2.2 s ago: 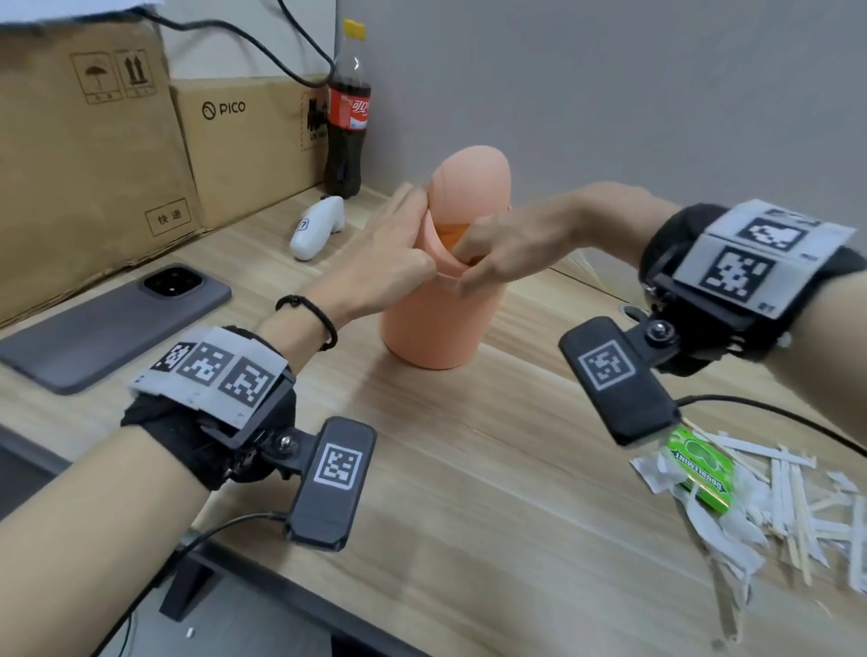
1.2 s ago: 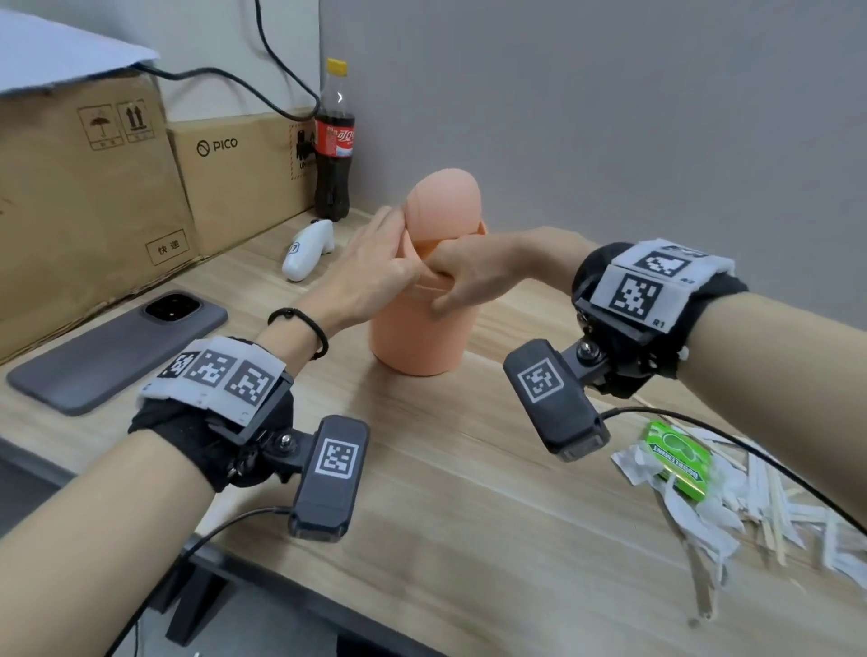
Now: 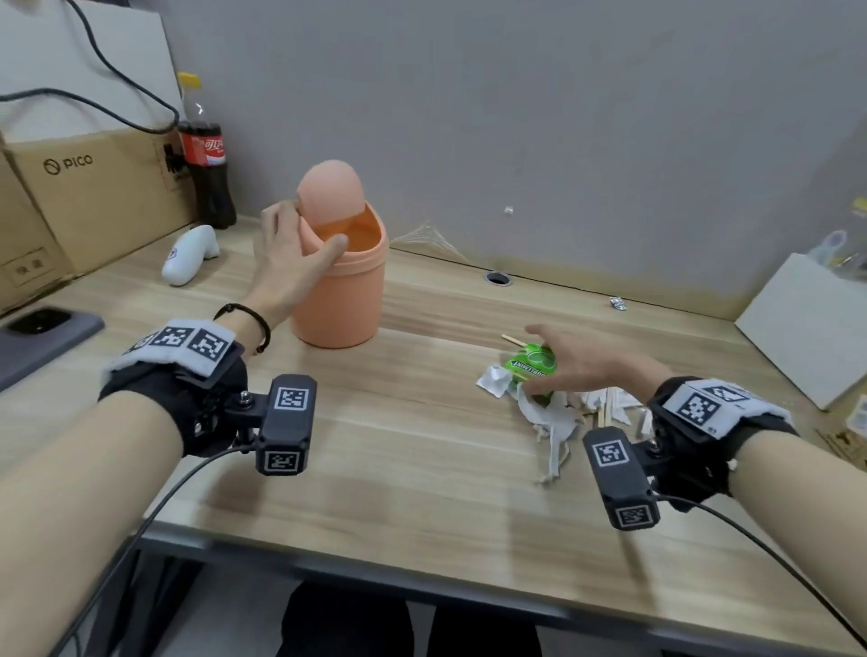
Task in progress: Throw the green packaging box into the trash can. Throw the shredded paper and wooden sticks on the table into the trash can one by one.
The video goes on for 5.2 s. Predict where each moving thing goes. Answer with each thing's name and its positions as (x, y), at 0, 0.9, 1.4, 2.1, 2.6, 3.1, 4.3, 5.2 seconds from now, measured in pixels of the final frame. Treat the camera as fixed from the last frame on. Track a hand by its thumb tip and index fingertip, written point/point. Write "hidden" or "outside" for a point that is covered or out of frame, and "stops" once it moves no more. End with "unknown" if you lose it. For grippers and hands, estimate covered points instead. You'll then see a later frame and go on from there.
peach swing-lid trash can: (340, 274) (346, 280) (346, 283) (354, 283) (352, 286) (353, 286) (449, 266) (460, 262)
green gum box: (531, 362) (346, 224) (338, 235) hidden hidden hidden hidden hidden
left hand: (343, 237)/(303, 210) (322, 225)/(320, 211) (312, 223)/(329, 217) (311, 223)/(328, 214) (312, 226)/(329, 213) (316, 225)/(327, 211) (432, 229)/(421, 212) (446, 222)/(438, 205)
right hand: (524, 387)/(527, 330) (346, 213)/(362, 227) (359, 246)/(358, 235) (359, 275)/(354, 292) unknown

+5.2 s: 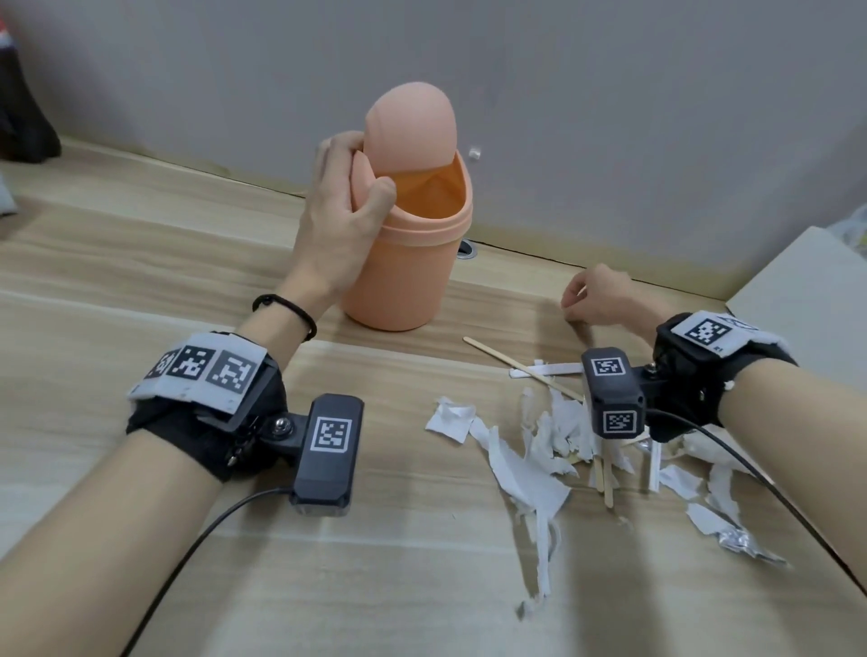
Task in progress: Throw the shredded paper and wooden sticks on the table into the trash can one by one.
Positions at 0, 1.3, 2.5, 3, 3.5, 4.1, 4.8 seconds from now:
peach swing-lid trash can: (406, 237) (414, 256) (414, 268) (418, 270) (412, 283) (422, 275) (417, 274)
long torn white tissue: (523, 478) (523, 478) (517, 207) (477, 107) (414, 250) (421, 210) hidden
left hand: (382, 175)/(371, 144) (378, 172)/(379, 176) (384, 181)/(374, 196) (383, 184)/(375, 203) (387, 192)/(377, 208) stops
right hand: (573, 314)/(565, 309) (516, 469)/(474, 382) (525, 204)/(525, 199) (488, 104)/(497, 114) (407, 244)/(441, 284) (407, 218)/(407, 268) (447, 267)/(434, 277)

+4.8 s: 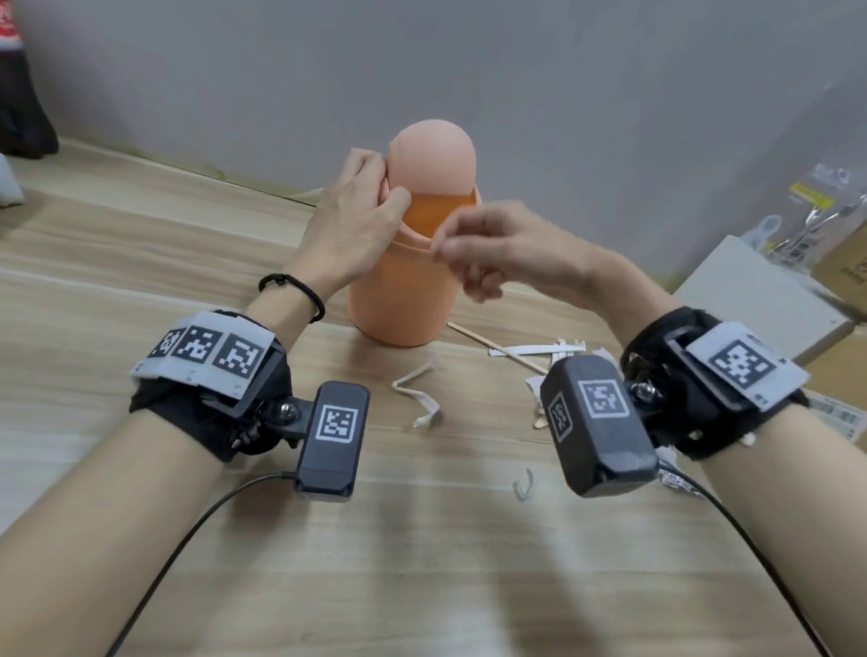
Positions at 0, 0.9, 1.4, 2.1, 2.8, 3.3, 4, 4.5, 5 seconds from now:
small twisted tissue strip: (421, 398) (456, 209) hidden hidden hidden hidden hidden hidden hidden
small bunch of white paper scraps: (536, 387) (536, 387) (536, 387) (536, 387) (546, 391) (569, 407) (547, 383) (529, 398) (538, 404)
right hand: (443, 250)/(432, 258) (458, 198)/(453, 207) (475, 210)/(434, 218) (508, 332)/(499, 325) (541, 415)/(517, 375) (563, 396)/(546, 394) (559, 386)/(533, 370) (545, 388)/(536, 393) (536, 403)/(521, 386)

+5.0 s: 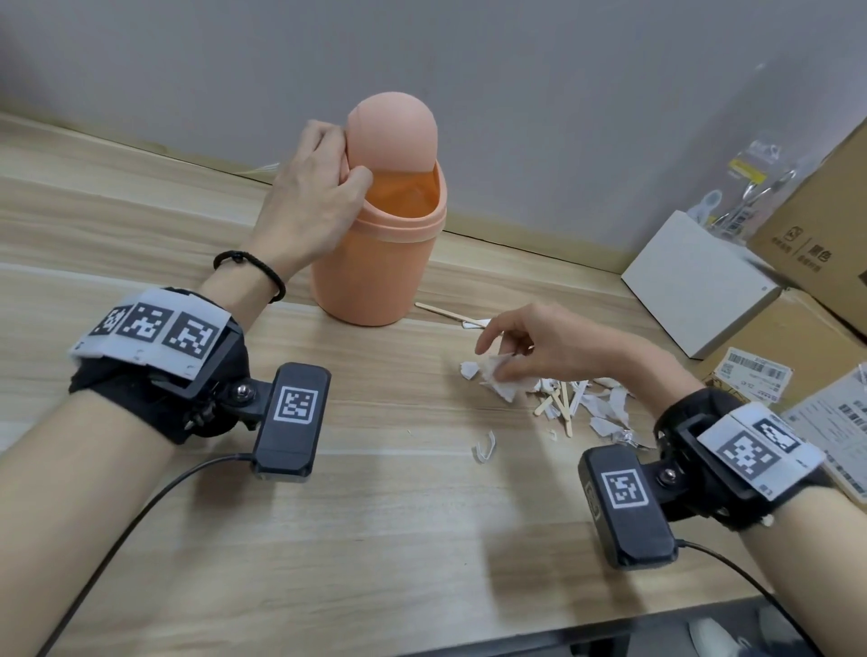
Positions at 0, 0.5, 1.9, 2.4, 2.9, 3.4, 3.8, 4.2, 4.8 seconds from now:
peach swing-lid trash can: (382, 236) (382, 236) (391, 241) (393, 241) (393, 240) (393, 242) (396, 242) (403, 243) (458, 263)
small bunch of white paper scraps: (497, 374) (491, 383) (410, 215) (410, 215) (410, 215) hidden hidden hidden hidden
small curled paper sliver: (485, 448) (485, 448) (485, 448) (487, 449) (468, 335) hidden hidden hidden hidden
crumpled white tissue: (614, 397) hidden hidden hidden hidden hidden hidden hidden (625, 370)
left hand: (352, 166)/(342, 175) (353, 167)/(342, 178) (369, 165)/(364, 185) (368, 169)/(361, 185) (369, 169)/(360, 186) (371, 171)/(361, 185) (375, 172)/(366, 186) (379, 173)/(368, 188) (445, 209)/(432, 182)
right hand: (495, 373)/(480, 357) (490, 382)/(486, 379) (480, 199)/(435, 192) (494, 475)/(464, 440) (464, 340)/(466, 335) (442, 188)/(434, 171) (515, 192)/(527, 92) (547, 348)/(524, 336) (603, 378)/(604, 340)

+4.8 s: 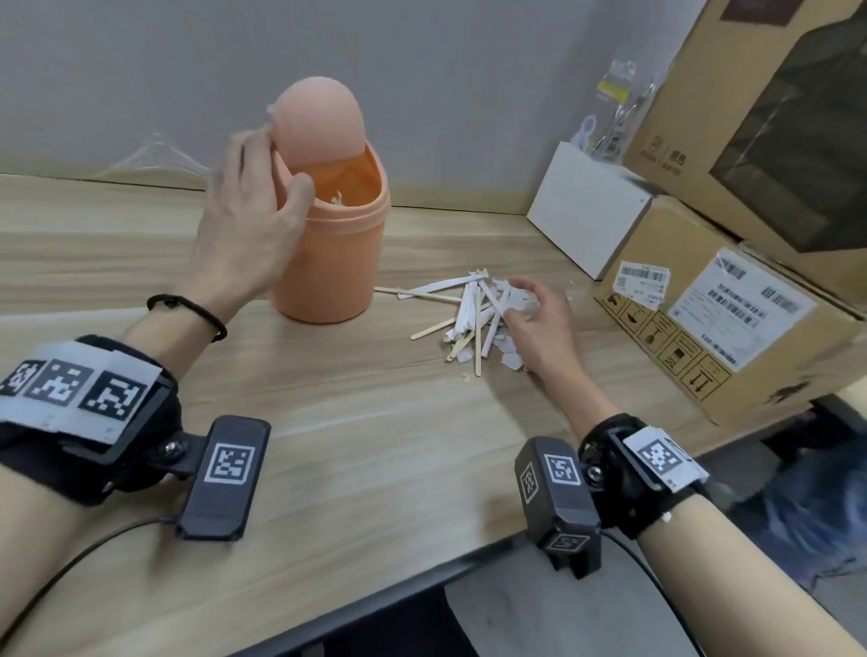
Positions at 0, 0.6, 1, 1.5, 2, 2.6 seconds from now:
peach swing-lid trash can: (332, 228) (370, 223) (372, 221) (375, 220) (380, 225) (375, 228)
crumpled white tissue: (519, 301) (524, 307) (532, 297) (528, 276) (472, 186) (407, 155)
left hand: (297, 172)/(282, 146) (344, 177)/(324, 170) (346, 177)/(326, 168) (346, 173)/(329, 156) (354, 175)/(338, 157) (350, 165)/(341, 174)
right hand: (506, 314)/(498, 277) (519, 304)/(519, 293) (533, 279)/(535, 271) (531, 259)/(538, 254) (477, 174)/(483, 176) (414, 155)/(423, 156)

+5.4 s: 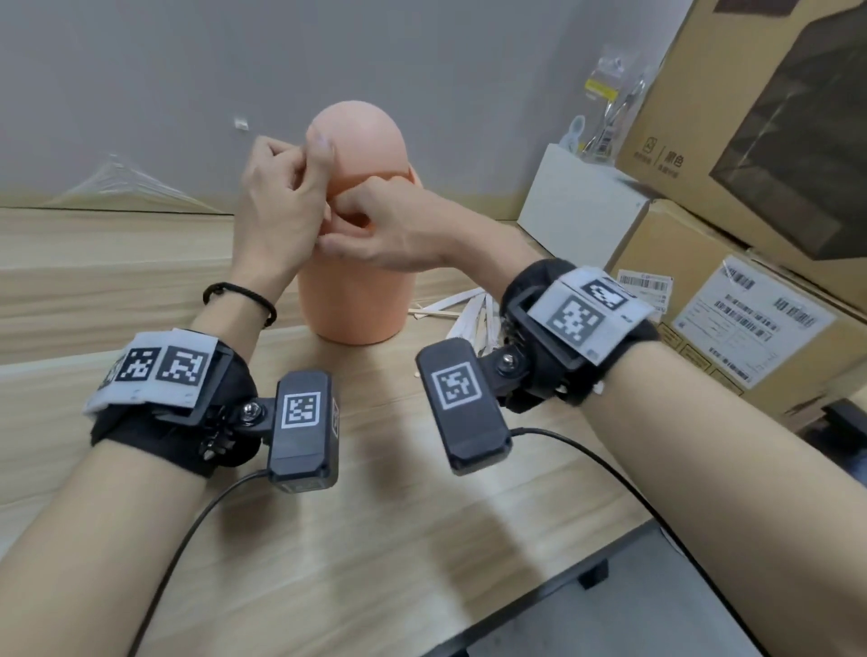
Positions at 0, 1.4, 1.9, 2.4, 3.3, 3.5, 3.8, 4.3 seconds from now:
peach swing-lid trash can: (358, 264) (368, 252) stops
paper strip and scraps with foil: (521, 380) (521, 380) (500, 369) (515, 337) (551, 232) (527, 179) (466, 111) (402, 166)
left hand: (319, 134)/(320, 205) (320, 142)/(333, 187) (322, 145)/(334, 189) (322, 145)/(334, 190) (325, 148)/(338, 191) (326, 149)/(337, 194) (326, 150)/(340, 191) (327, 146)/(341, 189)
right hand: (319, 230)/(354, 247) (505, 341)/(511, 313) (503, 387)/(499, 348) (518, 338)/(527, 353) (560, 214)/(564, 225) (535, 165)/(546, 171) (480, 91)/(496, 101) (422, 146)/(428, 171)

